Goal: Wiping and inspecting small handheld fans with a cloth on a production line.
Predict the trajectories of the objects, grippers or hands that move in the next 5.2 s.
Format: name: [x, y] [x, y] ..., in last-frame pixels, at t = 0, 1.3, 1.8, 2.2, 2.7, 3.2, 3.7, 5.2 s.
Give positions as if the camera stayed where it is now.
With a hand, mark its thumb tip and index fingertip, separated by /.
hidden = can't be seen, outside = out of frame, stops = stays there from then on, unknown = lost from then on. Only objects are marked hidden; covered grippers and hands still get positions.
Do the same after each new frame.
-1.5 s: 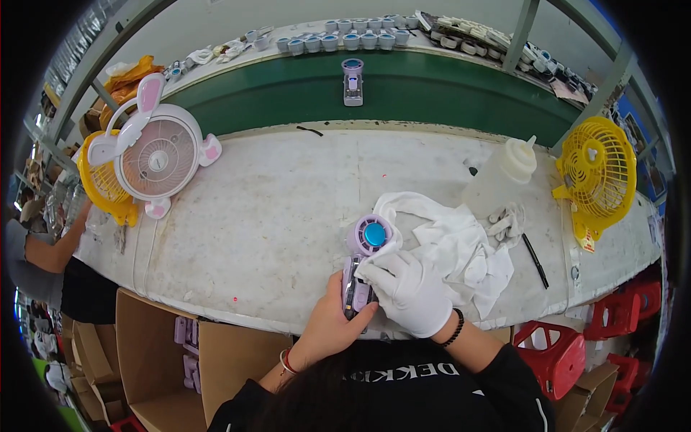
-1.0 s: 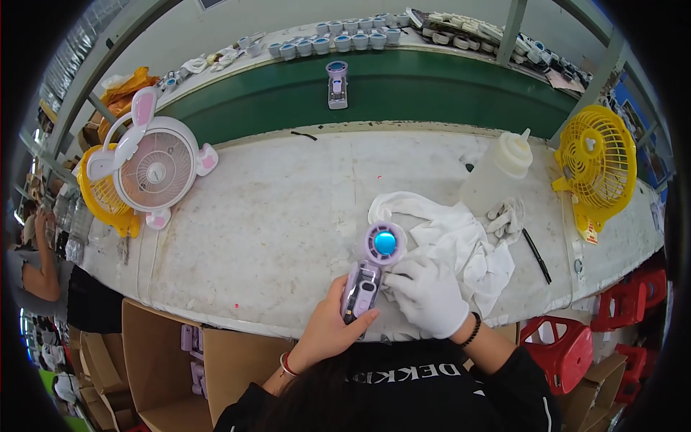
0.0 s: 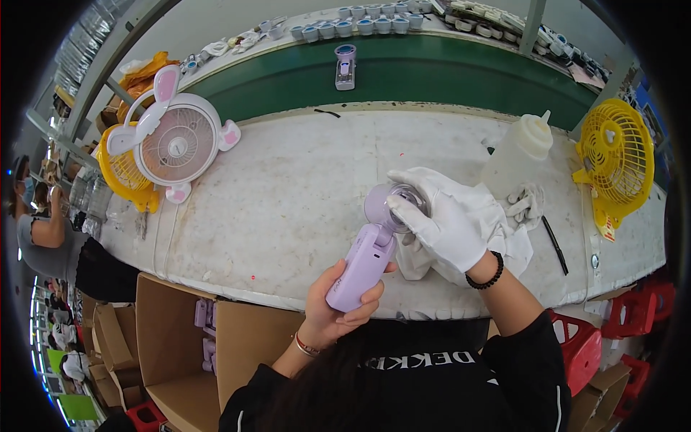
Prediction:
purple handheld fan: [376, 240] [269, 72] [251, 88] stops
purple handheld fan: [344, 67] [344, 67] [281, 31] [355, 196] [414, 275] [401, 278] [350, 294] [374, 253]
white cloth: [470, 219] [470, 219] [470, 219] [470, 219] [470, 219] [470, 219] [470, 219] [452, 218]
left hand: [339, 254]/[391, 264] [294, 97]/[276, 97] [333, 91]/[315, 90] [346, 252]/[338, 201] [388, 309]/[390, 272] [385, 307]/[383, 272] [372, 298]/[366, 266] [340, 271]/[380, 265]
right hand: [391, 202]/[392, 179] [411, 256]/[405, 225] [410, 254]/[403, 222] [433, 223]/[440, 169] [431, 249]/[432, 211] [426, 259]/[429, 219] [442, 247]/[439, 211] [473, 214]/[478, 176]

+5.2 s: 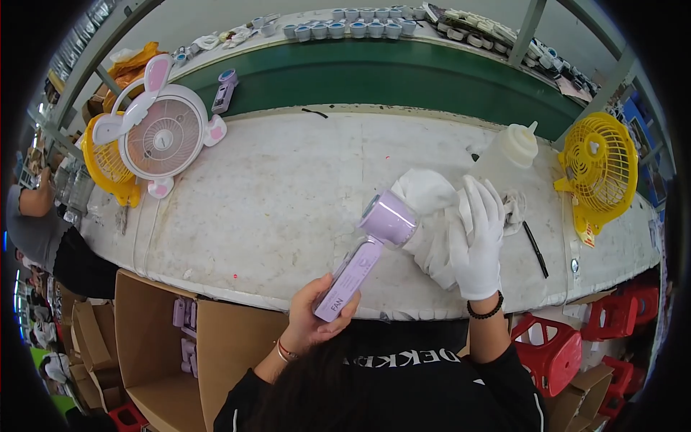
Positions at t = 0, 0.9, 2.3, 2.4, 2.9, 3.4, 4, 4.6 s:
purple handheld fan: [365, 254] [378, 266] [381, 256] [376, 251] [338, 106] [336, 65] stops
left hand: [326, 271]/[365, 266] [327, 280]/[382, 278] [369, 313]/[354, 249] [363, 308]/[354, 252] [332, 115]/[338, 126] [343, 145]/[342, 130] [240, 301]/[251, 285] [326, 267]/[340, 255]
right hand: [458, 219]/[466, 182] [393, 281]/[410, 204] [393, 258]/[407, 194] [397, 251]/[408, 193] [404, 243]/[406, 211] [399, 251]/[398, 220] [400, 258]/[396, 234] [424, 221]/[419, 204]

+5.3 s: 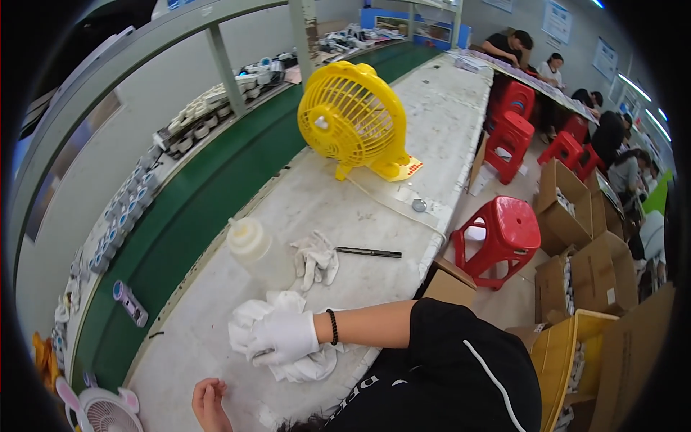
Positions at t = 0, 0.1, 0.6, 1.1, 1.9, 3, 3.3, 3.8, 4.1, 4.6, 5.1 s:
left hand: [207, 385]/[215, 381] [210, 386]/[217, 381] [195, 383]/[194, 371] [196, 387]/[190, 372] [200, 387]/[194, 375] [205, 389]/[205, 381] stops

